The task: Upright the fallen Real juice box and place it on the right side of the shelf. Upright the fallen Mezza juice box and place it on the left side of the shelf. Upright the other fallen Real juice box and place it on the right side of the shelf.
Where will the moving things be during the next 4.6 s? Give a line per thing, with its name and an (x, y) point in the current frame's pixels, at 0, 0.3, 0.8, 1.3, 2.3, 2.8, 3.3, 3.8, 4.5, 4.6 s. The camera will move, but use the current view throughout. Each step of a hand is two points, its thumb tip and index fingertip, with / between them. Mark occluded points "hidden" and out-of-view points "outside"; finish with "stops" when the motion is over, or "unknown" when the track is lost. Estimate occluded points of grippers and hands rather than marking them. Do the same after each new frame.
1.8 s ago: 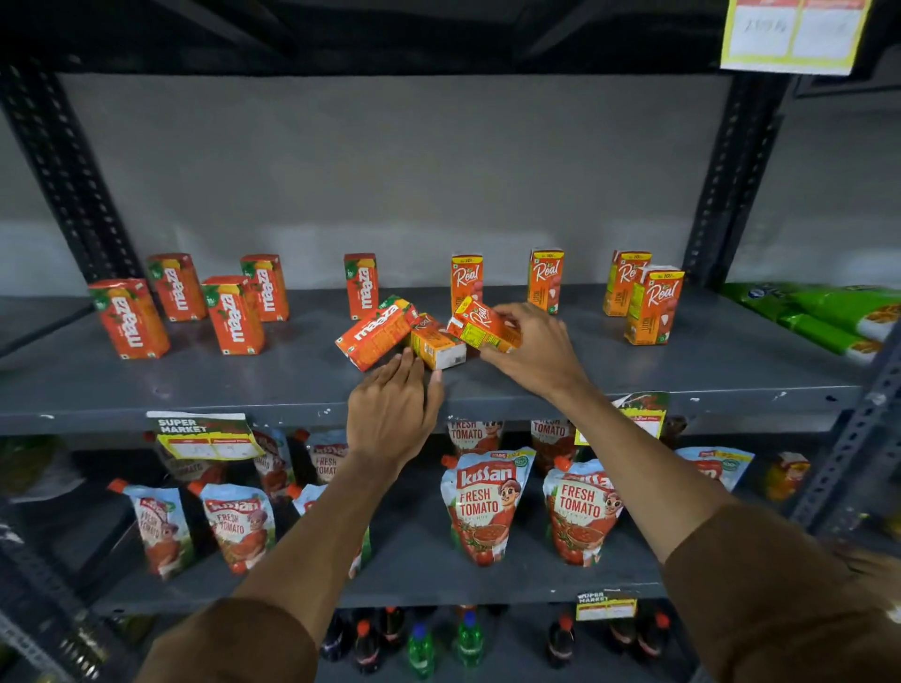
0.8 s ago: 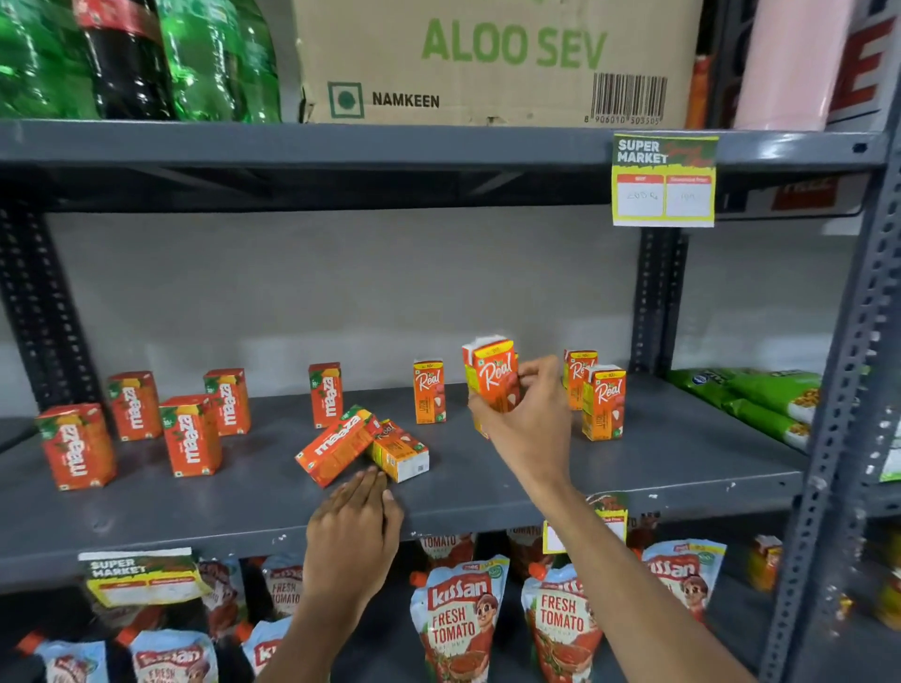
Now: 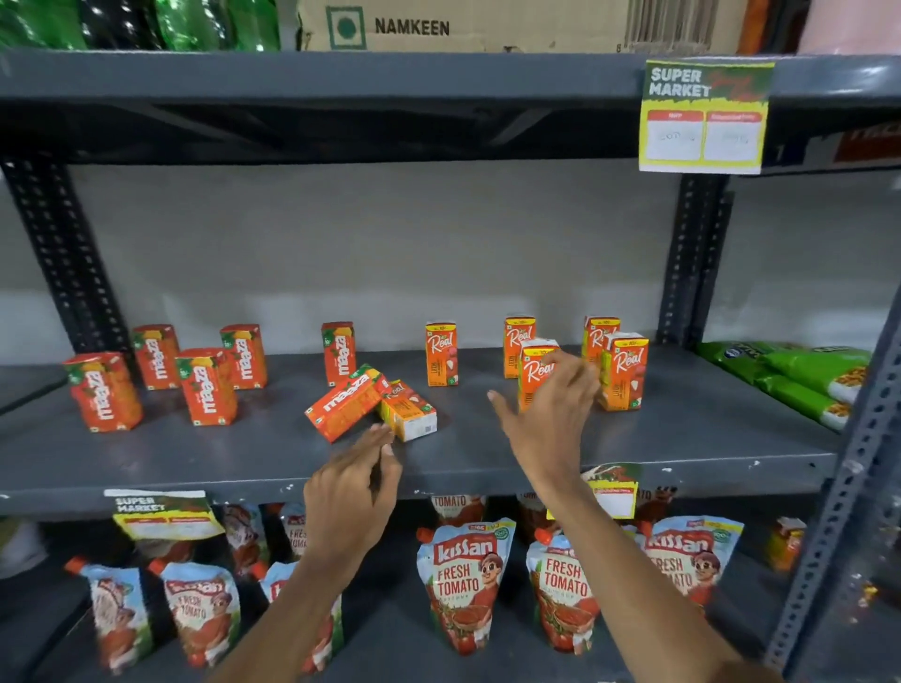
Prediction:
red Maaza juice box: (346, 403) (347, 405) (348, 401) (259, 331) (317, 387) stops
orange Real juice box: (407, 410) (407, 410) (407, 410) (407, 410) (407, 410) (407, 410) (393, 406) (397, 338) (398, 316) (416, 344)
left hand: (385, 450)/(388, 439) (294, 426)/(300, 406) (274, 453)/(275, 445) (274, 453)/(273, 435) (275, 451)/(277, 435) (273, 453)/(275, 451) (352, 444)/(353, 447) (358, 447)/(358, 448) stops
right hand: (489, 392)/(544, 364) (383, 408)/(382, 406) (333, 406)/(329, 413) (250, 336)/(231, 312) (317, 389)/(331, 374) (323, 398)/(343, 369) (371, 411)/(407, 412) (373, 365)/(401, 349) (359, 349)/(421, 335) (383, 370)/(436, 354)

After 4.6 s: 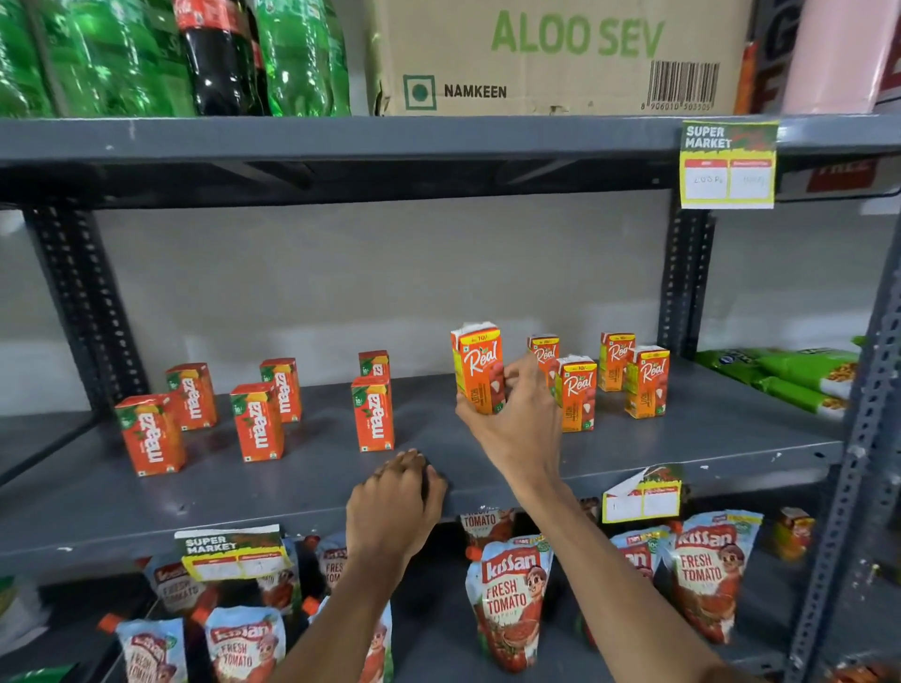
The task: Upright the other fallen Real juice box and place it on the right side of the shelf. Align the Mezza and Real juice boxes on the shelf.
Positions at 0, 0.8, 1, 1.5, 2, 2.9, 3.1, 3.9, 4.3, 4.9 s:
orange Real juice box: (479, 368) (490, 399) stops
left hand: (428, 467)/(421, 471) (429, 470)/(420, 464) (437, 461)/(422, 437) (201, 416)/(149, 392) (185, 455)/(133, 446) (177, 456)/(121, 436) (177, 435)/(94, 426) (399, 440)/(340, 418) (396, 434)/(350, 428) (394, 434)/(348, 427)
right hand: (454, 393)/(502, 375) (468, 430)/(514, 394) (462, 448)/(511, 398) (234, 416)/(296, 382) (230, 454)/(283, 421) (225, 457)/(285, 420) (219, 475)/(300, 410) (460, 440)/(510, 398) (464, 435)/(505, 409) (461, 433)/(501, 407)

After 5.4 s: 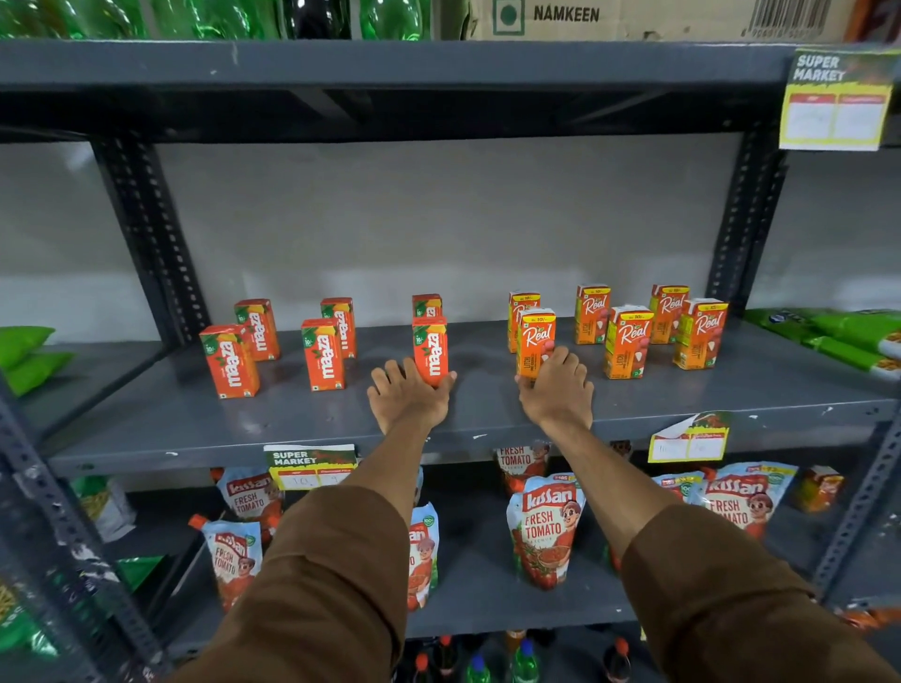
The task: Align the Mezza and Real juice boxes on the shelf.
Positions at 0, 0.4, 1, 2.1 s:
left hand: (451, 373)/(407, 364) (454, 372)/(402, 365) (629, 305)/(617, 292) (648, 368)/(591, 347)
right hand: (516, 373)/(555, 351) (515, 377)/(554, 355) (671, 308)/(733, 271) (676, 362)/(708, 346)

